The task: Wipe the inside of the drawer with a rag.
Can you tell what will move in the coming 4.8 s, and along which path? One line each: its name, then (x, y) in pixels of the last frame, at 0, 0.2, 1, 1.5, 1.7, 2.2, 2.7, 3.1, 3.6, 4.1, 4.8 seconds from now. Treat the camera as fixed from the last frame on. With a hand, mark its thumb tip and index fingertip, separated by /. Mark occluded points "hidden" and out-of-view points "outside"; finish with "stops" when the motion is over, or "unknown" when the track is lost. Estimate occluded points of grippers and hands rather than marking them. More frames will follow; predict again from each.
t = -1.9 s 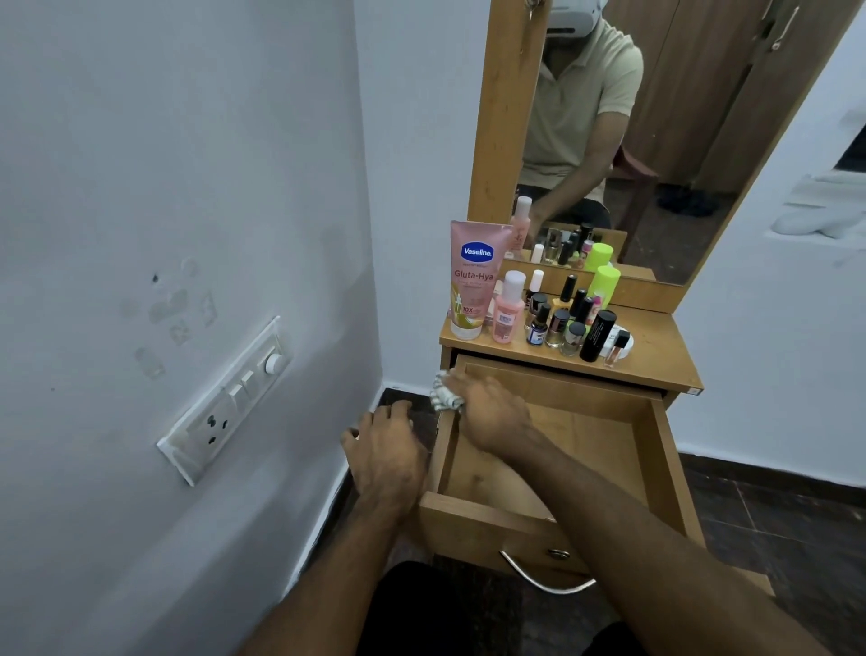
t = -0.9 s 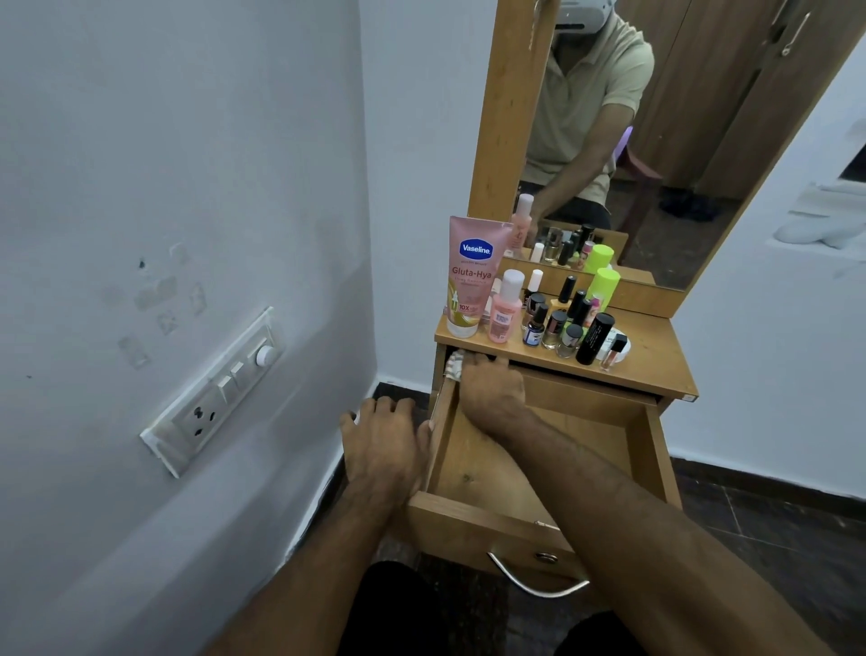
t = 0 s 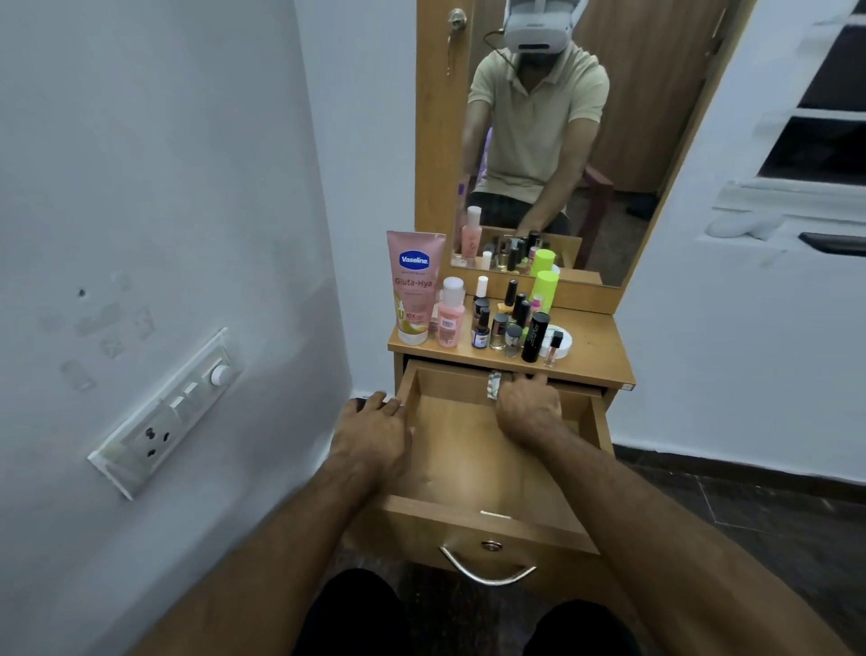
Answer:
striped green and white rag: (494, 385) (528, 390) (614, 469) (591, 435) (583, 411) (590, 424) (595, 447) (604, 478) (634, 530) (624, 517) (631, 525)
left hand: (414, 423)/(403, 401) (428, 426)/(403, 408) (459, 432)/(428, 394) (533, 458)/(503, 431) (527, 454)/(501, 426) stops
right hand: (507, 409)/(517, 391) (538, 410)/(548, 393) (602, 441)/(608, 439) (612, 445)/(613, 448) (604, 424)/(592, 396) (599, 438)/(596, 419) (604, 456)/(596, 440) (615, 479)/(598, 467) (641, 529)/(610, 514) (635, 517)/(607, 500) (635, 533)/(610, 511)

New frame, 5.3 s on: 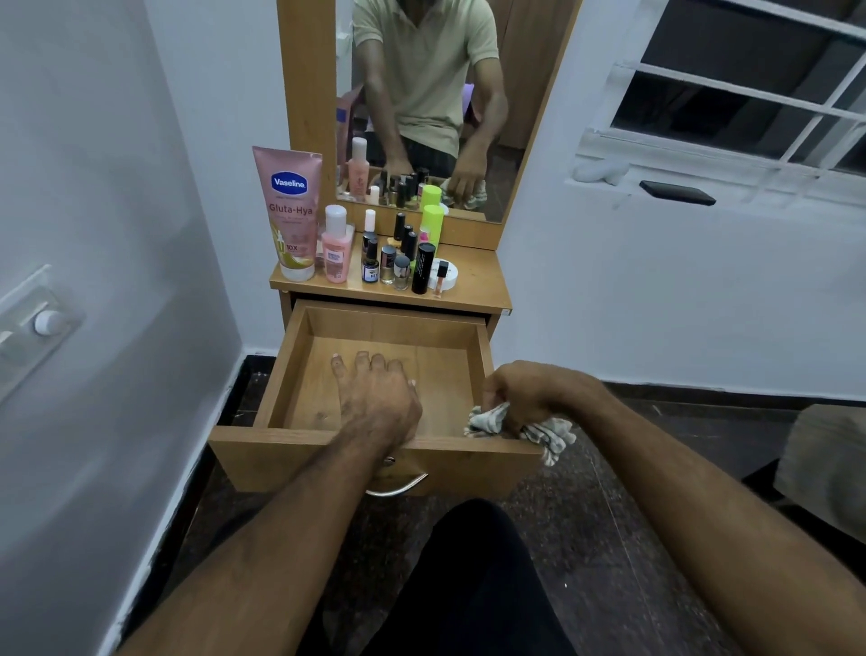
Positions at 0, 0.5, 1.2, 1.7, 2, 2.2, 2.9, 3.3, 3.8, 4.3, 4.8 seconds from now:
striped green and white rag: (514, 427) (470, 357) (466, 333) (477, 369) (497, 417) (508, 420) (413, 439) (438, 436) (293, 435) (267, 430) (273, 414)
left hand: (415, 380)/(394, 369) (419, 389)/(394, 368) (417, 387)/(392, 362) (416, 377)/(398, 361) (430, 363)/(425, 348) (431, 367)/(423, 344) (360, 370)/(341, 355) (263, 379)/(242, 369) (238, 361)/(265, 384) (217, 405)/(208, 392) (219, 408)/(200, 389)
right hand: (511, 429)/(493, 417) (485, 357)/(476, 350) (486, 342)/(478, 339) (489, 379)/(478, 359) (506, 415)/(495, 410) (525, 423)/(500, 424) (424, 444)/(397, 429) (457, 441)/(424, 432) (306, 438)/(271, 427) (284, 432)/(249, 422) (298, 408)/(260, 416)

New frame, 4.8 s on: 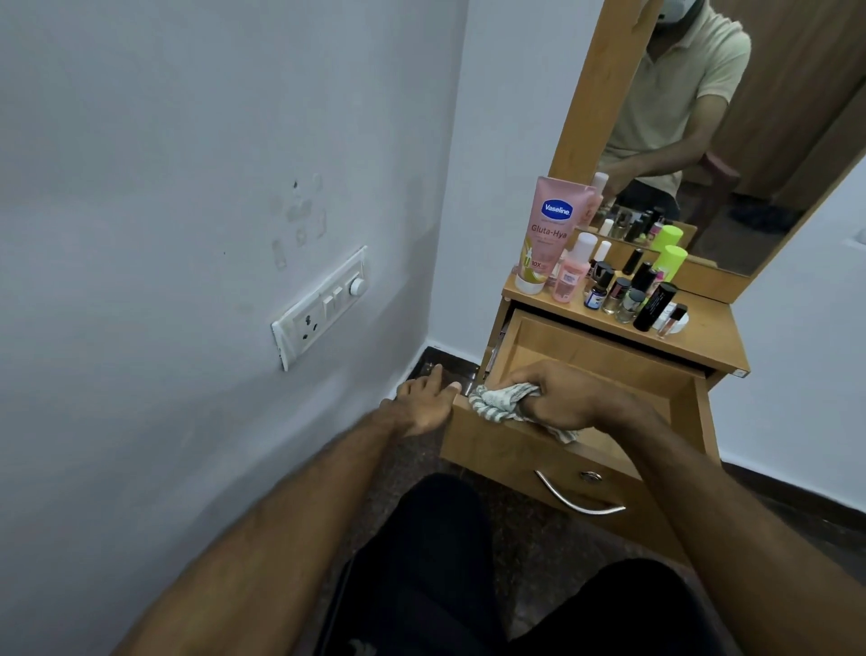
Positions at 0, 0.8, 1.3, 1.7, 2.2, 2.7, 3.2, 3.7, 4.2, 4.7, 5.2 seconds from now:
striped green and white rag: (503, 402) (505, 368) (503, 348) (502, 354) (504, 348) (510, 342) (510, 318) (538, 328) (549, 331) (554, 336) (601, 347)
left hand: (454, 383)/(436, 363) (481, 351)/(466, 352) (487, 367)/(476, 356) (492, 372)/(489, 364) (492, 373)/(487, 361) (494, 373)/(483, 350) (518, 360)/(505, 333) (518, 376)/(502, 331) (517, 374)/(504, 335) (537, 375)/(523, 336) (538, 378)/(521, 336)
right hand: (525, 403)/(492, 400) (517, 371)/(490, 355) (519, 356)/(502, 337) (520, 365)/(501, 337) (518, 364)/(506, 324) (523, 354)/(505, 320) (509, 334)/(517, 302) (548, 352)/(553, 331) (553, 351)/(564, 346) (559, 358)/(570, 337) (597, 369)/(614, 377)

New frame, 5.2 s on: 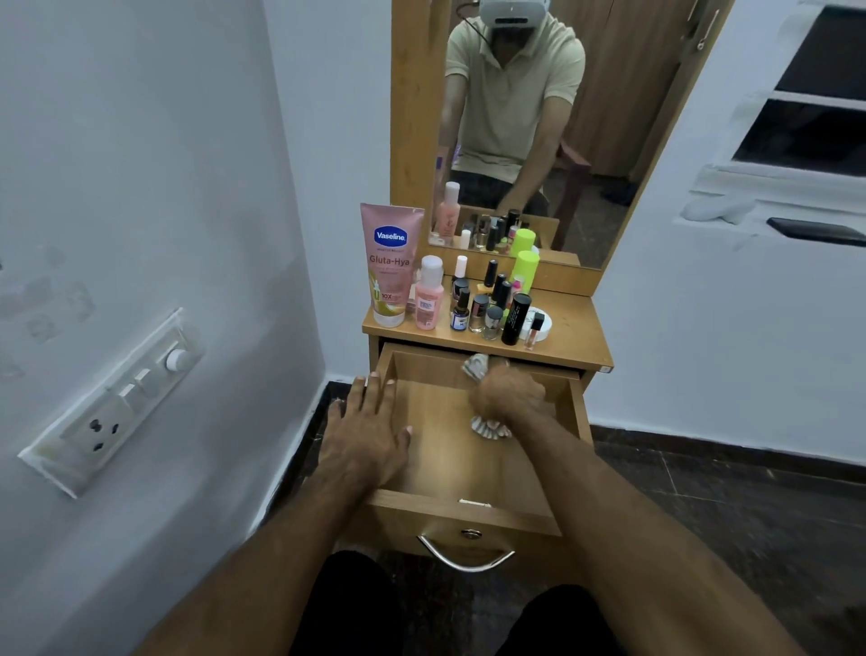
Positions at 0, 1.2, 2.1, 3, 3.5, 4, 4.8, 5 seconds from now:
striped green and white rag: (476, 367) (488, 370) (508, 373) (533, 466) (564, 434) (521, 421) (456, 400) (397, 399)
left hand: (411, 420)/(389, 375) (406, 427)/(391, 377) (408, 429)/(390, 376) (409, 432)/(390, 377) (408, 433)/(390, 376) (410, 431)/(392, 375) (369, 407)/(361, 391) (365, 409)/(363, 391)
right hand: (476, 392)/(495, 396) (490, 398)/(505, 402) (508, 394)/(540, 362) (540, 426)/(546, 429) (532, 423)/(539, 428) (530, 418)/(533, 422) (471, 399)/(470, 402) (418, 396)/(399, 379)

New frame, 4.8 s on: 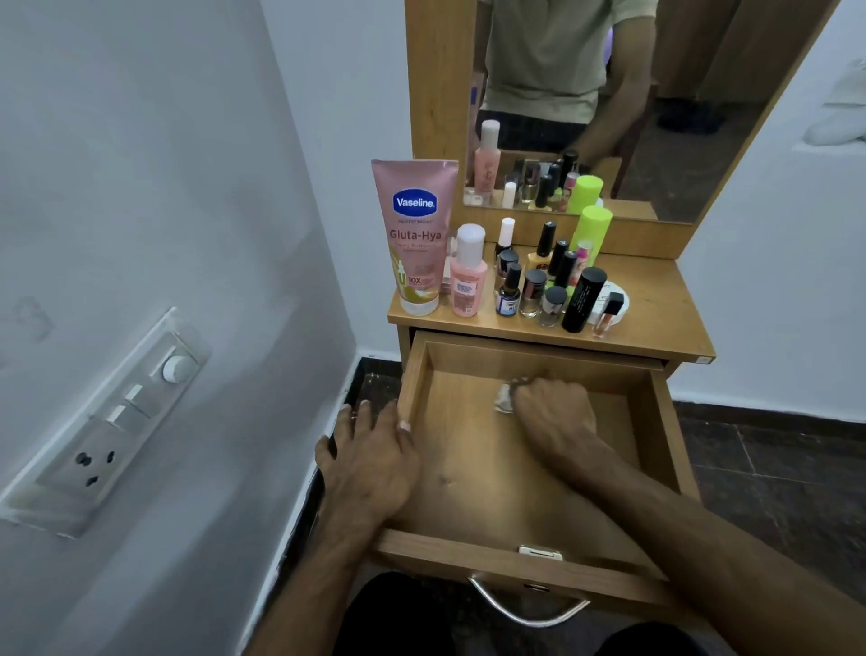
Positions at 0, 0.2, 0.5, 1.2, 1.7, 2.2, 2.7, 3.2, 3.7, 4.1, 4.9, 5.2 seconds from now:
striped green and white rag: (505, 398) (434, 397) (432, 407) (430, 508) (547, 525) (614, 549) (671, 540) (779, 466) (623, 507) (691, 548) (524, 513) (417, 500)
left hand: (401, 416)/(391, 392) (396, 418)/(393, 392) (399, 420)/(392, 393) (399, 418)/(392, 393) (467, 418)/(461, 377) (529, 436)/(537, 400) (531, 436)/(537, 403) (539, 440)/(543, 401) (528, 438)/(532, 397) (448, 391)/(442, 367) (414, 394)/(408, 372) (413, 398)/(406, 374)
right hand: (524, 397)/(521, 399) (458, 394)/(435, 372) (445, 409)/(419, 385) (459, 508)/(413, 519) (544, 519)/(521, 529) (633, 540)/(653, 543) (641, 538)/(650, 536) (781, 445)/(743, 434) (647, 505)/(609, 492) (686, 559)/(659, 550) (518, 505)/(503, 506) (401, 515)/(402, 491)

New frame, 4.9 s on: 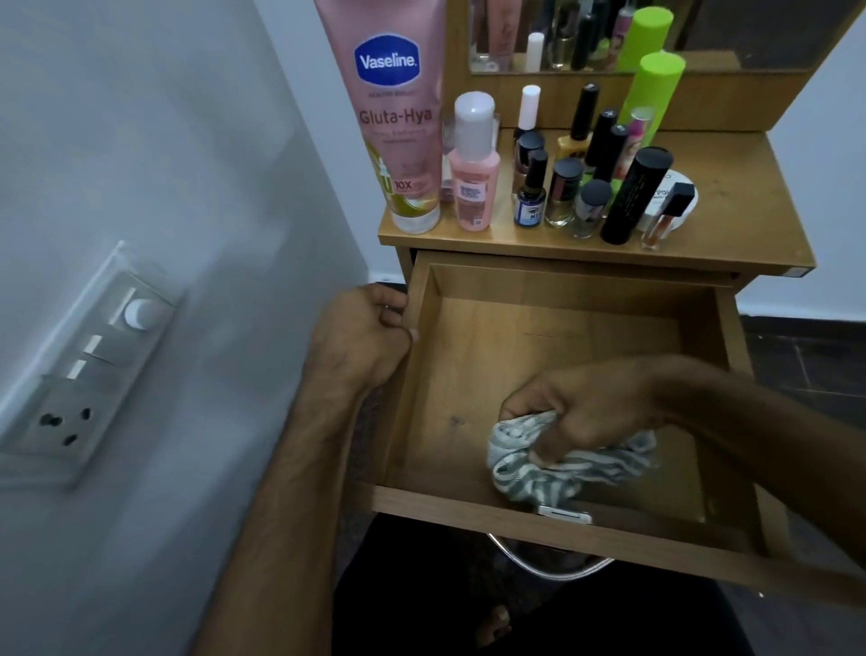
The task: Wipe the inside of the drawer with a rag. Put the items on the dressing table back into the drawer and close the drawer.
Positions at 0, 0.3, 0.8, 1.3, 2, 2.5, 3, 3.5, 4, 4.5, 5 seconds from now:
striped green and white rag: (548, 464) (421, 455) (435, 463) (588, 485) (677, 432) (828, 355) outside (828, 103) (799, 129) (766, 135) (766, 135)
small peach cosmetic vial with black cap: (667, 216) (667, 216) (667, 216) (667, 216) (667, 216) (667, 216) (667, 216) (667, 216) (667, 216) (667, 216) (646, 285)
left hand: (418, 330)/(410, 303) (417, 334)/(408, 306) (422, 332)/(412, 303) (419, 320)/(411, 304) (695, 349)/(648, 355) (792, 243)/(825, 236) outside (743, 110)/(745, 102) (741, 133)/(734, 134) outside (681, 327)/(680, 296)
right hand: (540, 456)/(523, 456) (402, 472)/(404, 444) (427, 493)/(425, 463) (552, 489)/(548, 459) (661, 438)/(700, 428) (807, 404)/(824, 285) outside (857, 100)/outside (801, 171)/(782, 128) (681, 209)/(677, 152) (700, 277)/(683, 255)

